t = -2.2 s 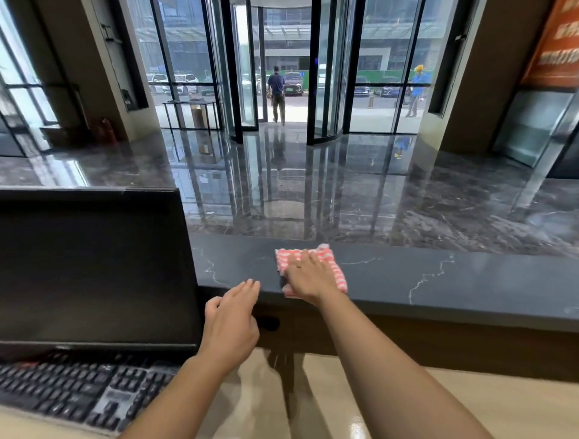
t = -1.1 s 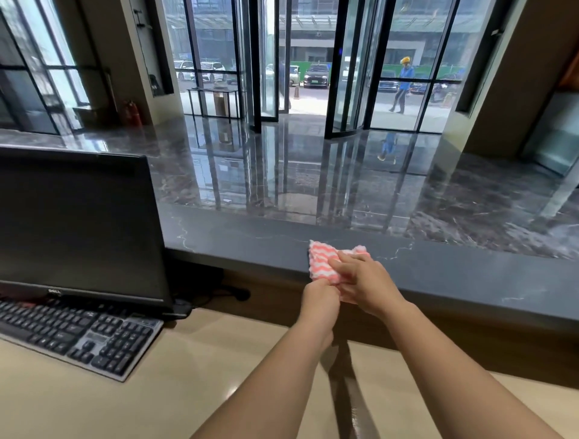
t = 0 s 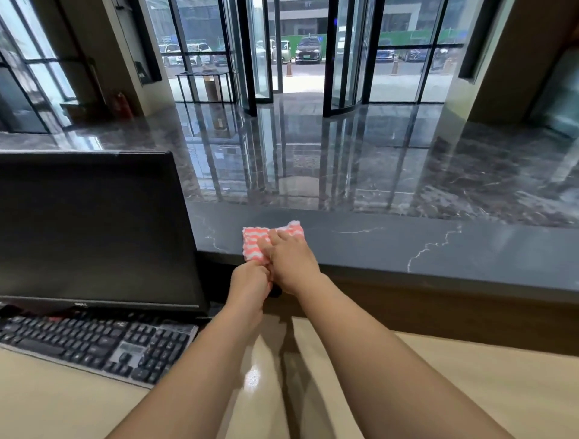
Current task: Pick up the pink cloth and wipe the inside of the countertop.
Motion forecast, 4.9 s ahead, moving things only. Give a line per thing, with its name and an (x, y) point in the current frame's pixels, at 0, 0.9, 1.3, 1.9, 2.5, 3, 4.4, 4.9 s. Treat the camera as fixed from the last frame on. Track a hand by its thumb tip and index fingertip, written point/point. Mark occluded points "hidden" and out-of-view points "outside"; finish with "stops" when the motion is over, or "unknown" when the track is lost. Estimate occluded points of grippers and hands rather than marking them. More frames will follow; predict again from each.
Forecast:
pink and white striped cloth: (272, 245) outside (486, 253) (516, 235) (408, 226) (578, 259) outside outside
left hand: (267, 275)/(278, 267) (426, 270)/(422, 273) (414, 277)/(422, 262) (414, 270)/(420, 259) (408, 269)/(423, 249) (405, 271)/(421, 254) outside outside/(575, 261)
right hand: (271, 262)/(260, 235) outside/(566, 253) (469, 250)/(458, 242) (507, 236)/(492, 225) (404, 232)/(395, 221) (559, 257)/(551, 244) outside outside

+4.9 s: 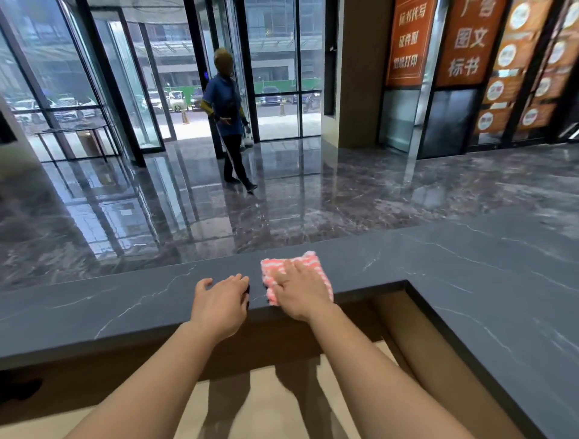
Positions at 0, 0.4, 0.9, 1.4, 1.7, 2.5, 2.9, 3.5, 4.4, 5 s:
pink and white striped cloth: (296, 277) (360, 249) (283, 258) (359, 248) (314, 279) (342, 276) (203, 303) (248, 291) (406, 249) (396, 240)
left hand: (245, 287)/(249, 280) (257, 282)/(254, 279) (253, 278)/(258, 274) (249, 280)/(258, 273) (238, 280)/(257, 269) (199, 287)/(228, 260) (86, 326)/(121, 292) (99, 323)/(135, 289) (296, 280)/(307, 255) (355, 273)/(344, 291)
right hand: (273, 281)/(273, 267) (346, 248)/(346, 237) (271, 260)/(268, 249) (340, 248)/(341, 236) (294, 277)/(301, 256) (320, 281)/(364, 276) (177, 314)/(226, 305) (221, 299)/(271, 294) (389, 251)/(393, 243) (384, 239)/(377, 226)

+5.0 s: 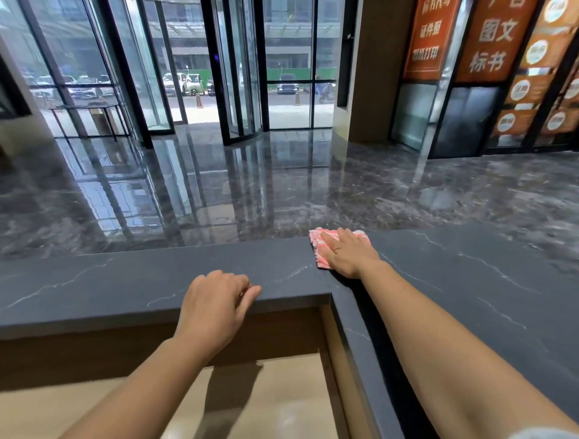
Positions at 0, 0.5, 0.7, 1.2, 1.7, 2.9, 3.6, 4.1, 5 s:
pink and white striped cloth: (338, 247) (345, 288) (353, 320) (351, 298) (401, 243) (477, 235) (428, 270) (521, 263) (530, 286)
left hand: (260, 284)/(242, 304) (276, 291)/(251, 323) (298, 310)/(279, 336) (343, 297)/(330, 320) (420, 297)/(396, 285) (429, 317)/(392, 276) (432, 319)/(395, 280) (452, 319)/(410, 285) (494, 400)/(413, 347)
right hand: (322, 245)/(322, 229) (329, 296)/(323, 270) (342, 334)/(329, 299) (343, 307)/(327, 279) (394, 247)/(383, 230) (464, 234)/(461, 220) (415, 275)/(406, 251) (502, 267)/(496, 246) (510, 293)/(500, 263)

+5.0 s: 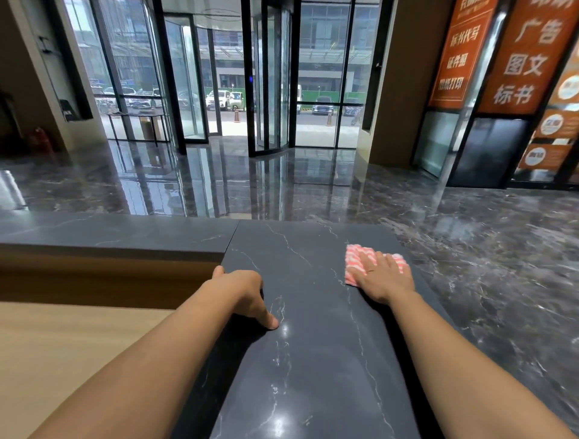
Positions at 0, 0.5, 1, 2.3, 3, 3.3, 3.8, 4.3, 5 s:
pink and white striped cloth: (375, 266) (342, 272) (383, 277) (445, 325) (352, 341) (459, 356) (335, 375) (516, 429) outside
left hand: (283, 320)/(258, 290) (283, 319)/(260, 293) (279, 322)/(258, 294) (291, 348)/(280, 304) (283, 432)/(260, 358) (283, 428)/(259, 354) (285, 426)/(262, 355) (284, 417)/(270, 345) outside
right hand: (354, 267)/(363, 248) (310, 273)/(326, 254) (359, 281)/(366, 258) (418, 321)/(422, 297) (325, 341)/(332, 308) (432, 351)/(437, 322) (297, 382)/(313, 335) (479, 421)/(477, 377) outside/(392, 408)

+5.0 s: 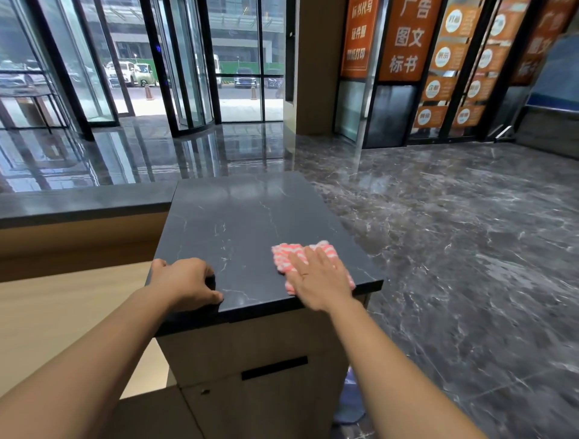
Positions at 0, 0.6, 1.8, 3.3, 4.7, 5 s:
pink and white striped cloth: (310, 266) (299, 285) (293, 218) (252, 185) (173, 215) (201, 207)
left hand: (225, 286)/(206, 286) (225, 286)/(213, 281) (211, 223)/(209, 215) (147, 192)/(159, 205) (125, 203)/(155, 219) (127, 204)/(149, 221)
right hand: (292, 268)/(290, 248) (272, 283)/(280, 258) (273, 218)/(281, 205) (236, 185)/(242, 177) (152, 221)/(154, 209) (188, 211)/(189, 201)

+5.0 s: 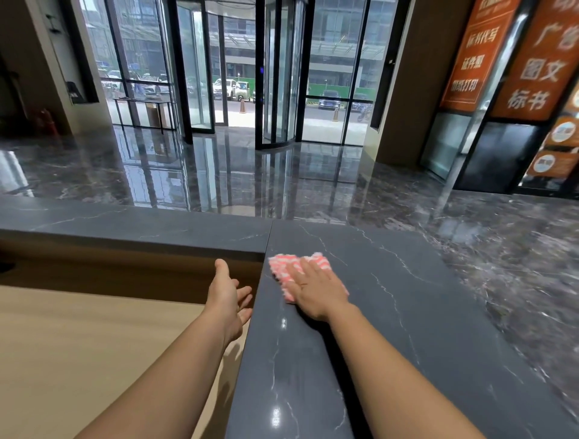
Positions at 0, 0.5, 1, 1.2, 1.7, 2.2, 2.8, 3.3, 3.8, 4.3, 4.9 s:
pink and white striped cloth: (304, 275) (362, 280) (277, 300) (343, 291) (368, 291) (274, 317) (351, 333) (251, 356) (440, 353) (251, 381) (497, 423)
left hand: (223, 261)/(239, 280) (226, 268)/(239, 286) (226, 269)/(246, 287) (228, 275)/(236, 292) (233, 281)/(246, 303) (216, 295)/(238, 314) (195, 326)/(220, 346) (189, 336)/(233, 352) (205, 333)/(226, 351) (172, 356)/(214, 373) (191, 385)/(221, 390)
right hand: (289, 280)/(289, 261) (337, 281)/(344, 261) (262, 309)/(263, 283) (327, 298)/(328, 276) (343, 290)/(350, 271) (259, 325)/(262, 295) (324, 330)/(333, 304) (227, 368)/(240, 328) (417, 354)/(425, 329) (212, 393)/(233, 344) (467, 427)/(470, 385)

